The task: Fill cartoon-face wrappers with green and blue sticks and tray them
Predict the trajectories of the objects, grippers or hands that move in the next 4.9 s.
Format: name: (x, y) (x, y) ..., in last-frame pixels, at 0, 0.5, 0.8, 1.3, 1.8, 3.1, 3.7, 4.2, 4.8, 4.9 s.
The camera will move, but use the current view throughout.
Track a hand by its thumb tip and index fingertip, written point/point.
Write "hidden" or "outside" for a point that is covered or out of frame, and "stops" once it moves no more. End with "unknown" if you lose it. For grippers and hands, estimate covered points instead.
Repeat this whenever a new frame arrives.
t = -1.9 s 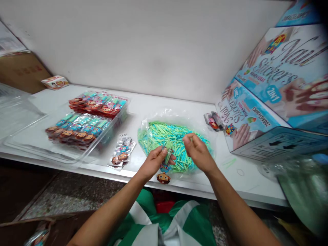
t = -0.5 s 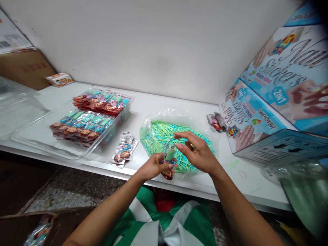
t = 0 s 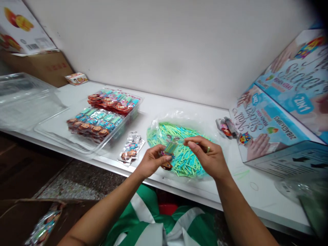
cartoon-face wrapper: (169, 154) (84, 118) (80, 119) hidden hidden hidden hidden hidden hidden hidden
cartoon-face wrapper: hidden hidden hidden (132, 148) (130, 147) (164, 172) (165, 171) (182, 167) (174, 160) (170, 157)
bunch of green and blue sticks: hidden hidden hidden hidden hidden (186, 140) (190, 129) (191, 143) (191, 145) (191, 145)
left hand: (170, 157)/(167, 150) (101, 122)/(94, 112) (104, 121)/(99, 118) (137, 141)/(128, 140) (131, 135)/(130, 139) (169, 155)/(169, 157) (172, 155)/(171, 157) (188, 155)/(188, 156) (180, 148)/(179, 149) (178, 144)/(176, 145)
right hand: (190, 144)/(186, 143) (197, 144)/(194, 142) (197, 143)/(193, 141) (189, 148)/(188, 154) (191, 152)/(189, 156) (186, 140)/(186, 137) (189, 131)/(190, 134) (192, 132)/(191, 135) (190, 145)/(190, 148) (190, 147)/(190, 149)

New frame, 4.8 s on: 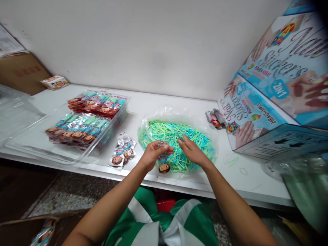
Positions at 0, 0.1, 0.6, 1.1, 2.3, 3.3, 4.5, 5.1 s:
cartoon-face wrapper: (164, 159) (160, 157) (160, 157) (164, 154) (166, 179) (168, 190) (167, 198) (151, 181)
bunch of green and blue sticks: (181, 141) (181, 141) (178, 145) (171, 151) (170, 153) (177, 165) (179, 172) (158, 154)
left hand: (168, 146)/(169, 146) (166, 142)/(165, 143) (169, 148)/(166, 149) (169, 152)/(168, 151) (176, 158)/(179, 162) (182, 170)/(183, 176) (182, 177)/(186, 183) (160, 160)/(163, 164)
right hand: (179, 141)/(180, 144) (179, 143)/(180, 146) (177, 149)/(179, 150) (176, 156)/(169, 143) (176, 151)/(175, 152) (181, 160)/(178, 156) (184, 167)/(183, 169) (169, 142)/(166, 138)

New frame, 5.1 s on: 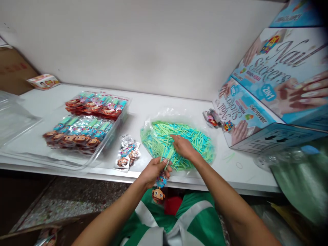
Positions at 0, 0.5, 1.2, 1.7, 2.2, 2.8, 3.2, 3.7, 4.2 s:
cartoon-face wrapper: (161, 180) (165, 174) (174, 167) (130, 143) (62, 130) hidden hidden hidden hidden
cartoon-face wrapper: hidden hidden hidden hidden hidden (124, 154) (127, 151) (168, 172) (172, 184)
bunch of green and blue sticks: (167, 154) (170, 151) (173, 160) (131, 133) (66, 121) hidden hidden hidden hidden
left hand: (169, 160)/(171, 164) (175, 156)/(175, 161) (179, 166)/(178, 156) (133, 142)/(129, 137) (74, 125)/(60, 119) (121, 135)/(122, 132) (125, 141)/(119, 135) (168, 158)/(169, 157) (181, 172)/(178, 176)
right hand: (174, 142)/(170, 138) (174, 143)/(172, 140) (183, 156)/(177, 153) (179, 148)/(176, 140) (181, 149)/(178, 143) (176, 152)/(172, 149) (181, 159)/(175, 156) (169, 164)/(168, 169) (185, 155)/(182, 153)

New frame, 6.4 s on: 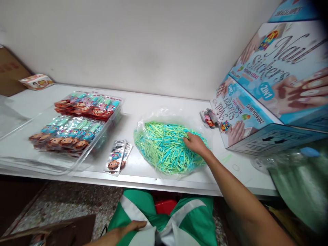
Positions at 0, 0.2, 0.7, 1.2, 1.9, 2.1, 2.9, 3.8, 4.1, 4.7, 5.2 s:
cartoon-face wrapper: hidden hidden hidden (115, 193) (168, 140) (169, 143) (176, 135) (162, 151) (163, 153) (162, 156) (164, 152)
bunch of green and blue sticks: (186, 137) (188, 133) (190, 133) (193, 134) (180, 145) (181, 143) (197, 139) (186, 143) (178, 142) (177, 144) (174, 148)
right hand: (184, 138)/(185, 139) (185, 134)/(186, 137) (188, 130)/(185, 130) (193, 127)/(190, 128) (178, 148)/(177, 150) (178, 146)/(179, 149) (189, 135)/(193, 141) (182, 145)/(182, 149) (178, 147)/(172, 140) (176, 149)/(172, 146) (174, 156)/(168, 144)

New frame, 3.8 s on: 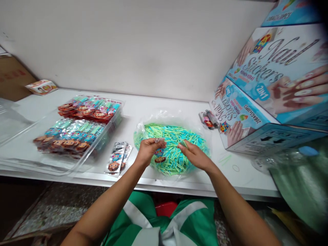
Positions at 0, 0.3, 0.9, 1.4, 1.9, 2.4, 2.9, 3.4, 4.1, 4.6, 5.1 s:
cartoon-face wrapper: (160, 152) (161, 154) (160, 156) (162, 152) (164, 155) (161, 154) (163, 152) (163, 154) (166, 168) (168, 165) (166, 168)
bunch of green and blue sticks: (183, 143) (176, 143) (175, 145) (172, 149) (171, 152) (173, 149) (173, 149) (172, 150) (171, 148) (173, 144) (167, 145)
left hand: (164, 141)/(164, 141) (170, 146)/(167, 151) (169, 149)/(166, 155) (169, 152)/(167, 154) (169, 155)/(170, 155) (170, 151)/(166, 153) (168, 151)/(166, 152) (169, 154)/(166, 155) (181, 155)/(180, 156) (177, 150)/(176, 154) (171, 152)/(173, 151)
right hand: (180, 145)/(180, 150) (176, 148)/(170, 141) (173, 149)/(170, 147) (172, 156)/(166, 145) (174, 159)/(171, 143) (173, 151)/(179, 152) (175, 150)/(178, 151) (172, 155)/(178, 152) (167, 137)/(170, 131) (179, 122)/(167, 127) (173, 145)/(170, 147)

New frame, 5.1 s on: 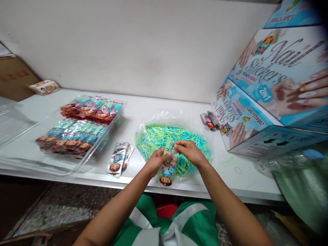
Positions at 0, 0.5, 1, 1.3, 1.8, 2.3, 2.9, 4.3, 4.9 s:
cartoon-face wrapper: (168, 169) (169, 174) (168, 179) (169, 181) (169, 182) (168, 182) (167, 177) (165, 156) (137, 149)
bunch of green and blue sticks: (169, 146) (170, 151) (170, 156) (171, 157) (172, 158) (171, 160) (171, 159) (165, 154) (138, 139)
left hand: (173, 153)/(175, 153) (174, 158)/(175, 158) (173, 161)/(176, 163) (174, 162)/(176, 165) (174, 162)/(176, 166) (174, 162)/(176, 167) (175, 164)/(176, 166) (168, 162)/(166, 151) (135, 146)/(135, 139)

